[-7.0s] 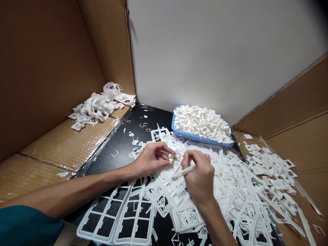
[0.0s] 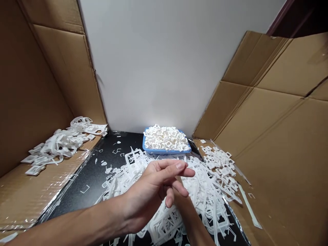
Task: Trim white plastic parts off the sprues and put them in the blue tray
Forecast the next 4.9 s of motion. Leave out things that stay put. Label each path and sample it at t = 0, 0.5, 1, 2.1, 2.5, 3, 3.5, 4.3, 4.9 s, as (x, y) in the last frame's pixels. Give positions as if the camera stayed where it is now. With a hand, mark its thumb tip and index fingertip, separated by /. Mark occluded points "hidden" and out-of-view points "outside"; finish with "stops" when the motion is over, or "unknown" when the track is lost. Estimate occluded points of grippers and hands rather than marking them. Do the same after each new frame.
white craft knife: hidden hidden hidden (178, 183) (177, 192) (171, 193) (174, 177) (173, 199) (169, 177)
white plastic sprue frame: hidden hidden hidden (132, 173) (135, 180) (144, 215) (133, 185) (129, 193) (137, 191)
left hand: (189, 161)/(193, 174) (168, 159)/(167, 167) (96, 135)/(92, 134) (137, 172)/(137, 171) (137, 180)/(138, 177) (146, 227)/(152, 214) (120, 183)/(126, 183) (134, 180)/(136, 190) (138, 188)/(141, 192)

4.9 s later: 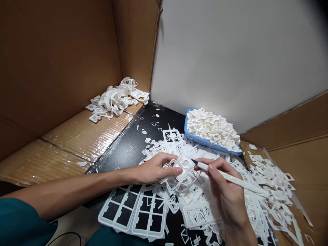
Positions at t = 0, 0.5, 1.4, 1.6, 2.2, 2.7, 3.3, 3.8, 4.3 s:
white craft knife: (229, 178) (220, 191) (207, 213) (203, 218) (224, 188) (218, 183) (211, 191) (204, 222) (209, 206)
white plastic sprue frame: (183, 174) (177, 178) (175, 184) (174, 183) (179, 185) (179, 185) (178, 185) (173, 183) (172, 183)
left hand: (187, 172)/(184, 175) (184, 169)/(173, 175) (181, 172)/(173, 177) (181, 170)/(175, 176) (182, 175)/(173, 180) (181, 176)/(172, 181) (181, 174)/(174, 180) (181, 169)/(172, 177) (182, 175)/(172, 180)
right hand: (207, 166)/(206, 174) (195, 178)/(191, 175) (197, 189)/(184, 190) (197, 187)/(184, 189) (198, 182)/(192, 181) (195, 180)/(190, 181) (189, 181)/(185, 185) (194, 185)/(186, 189) (199, 177)/(195, 181)

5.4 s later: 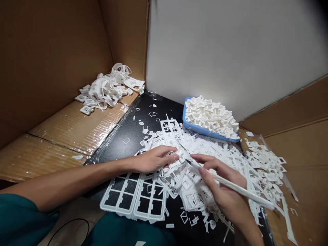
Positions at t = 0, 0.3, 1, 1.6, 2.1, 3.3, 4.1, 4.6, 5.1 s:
white craft knife: (230, 184) (218, 195) (215, 171) (215, 170) (221, 186) (219, 188) (217, 189) (200, 196) (180, 193)
white plastic sprue frame: (174, 171) (173, 171) (172, 177) (168, 177) (168, 177) (165, 176) (166, 176) (166, 177) (162, 176)
left hand: (183, 157)/(175, 164) (183, 155)/(172, 162) (179, 158)/(169, 165) (182, 161)/(186, 152) (183, 158)/(184, 153) (182, 156)/(181, 164) (182, 157)/(178, 164) (180, 157)/(181, 163) (181, 156)/(181, 158)
right hand: (200, 168)/(201, 174) (193, 174)/(189, 176) (201, 161)/(201, 168) (200, 158)/(199, 167) (197, 168)/(196, 174) (193, 169)/(189, 169) (191, 169)/(180, 158) (185, 171)/(176, 167) (177, 168)/(176, 175)

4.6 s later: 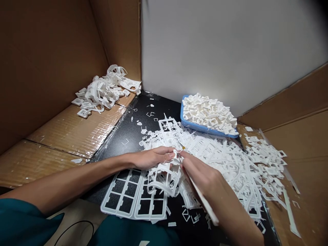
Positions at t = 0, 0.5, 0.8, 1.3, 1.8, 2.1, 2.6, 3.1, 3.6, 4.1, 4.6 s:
white craft knife: (200, 193) (180, 192) (180, 189) (182, 190) (184, 196) (186, 195) (194, 197) (185, 194) (181, 196) (216, 187) (223, 176)
white plastic sprue frame: (165, 176) (161, 176) (162, 174) (163, 172) (168, 175) (170, 176) (167, 175) (165, 179) (165, 179) (164, 178) (170, 172)
left hand: (179, 155)/(180, 162) (179, 154)/(180, 157) (178, 152)/(177, 154) (177, 146)/(173, 158) (180, 154)/(178, 155) (178, 152)/(176, 156) (178, 149)/(179, 156) (181, 154)/(177, 155) (181, 153)/(176, 155) (183, 163)/(179, 160) (182, 157)/(184, 158)
right hand: (184, 169)/(175, 166) (176, 167)/(176, 174) (173, 165)/(174, 171) (176, 164)/(174, 167) (177, 169)/(172, 169) (178, 167)/(174, 170) (181, 166)/(177, 164) (179, 167)/(175, 167) (177, 165)/(173, 168) (202, 159)/(197, 159) (204, 158)/(207, 163)

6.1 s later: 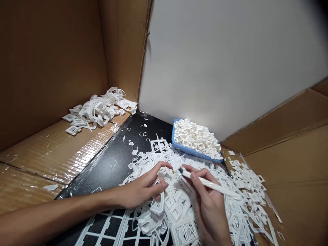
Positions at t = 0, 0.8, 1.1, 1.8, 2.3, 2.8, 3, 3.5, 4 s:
white craft knife: (210, 184) (232, 150) (205, 184) outside outside (209, 237) (203, 240) outside outside
white plastic sprue frame: (156, 203) (155, 204) (158, 204) (147, 208) (146, 201) (169, 204) (162, 202) (165, 205) (164, 206)
left hand: (171, 184)/(172, 172) (162, 188)/(170, 180) (161, 189)/(171, 174) (162, 181)/(169, 174) (161, 168)/(163, 169) (173, 202)/(173, 186) (174, 203)/(171, 189) (172, 205)/(176, 190) (172, 203)/(179, 193)
right hand: (194, 174)/(194, 182) (212, 139)/(214, 144) (186, 175)/(188, 183) (166, 230)/outside (153, 238)/outside (192, 213)/(190, 225) (186, 214)/(183, 223) (184, 223)/(181, 234) (177, 223)/(172, 223)

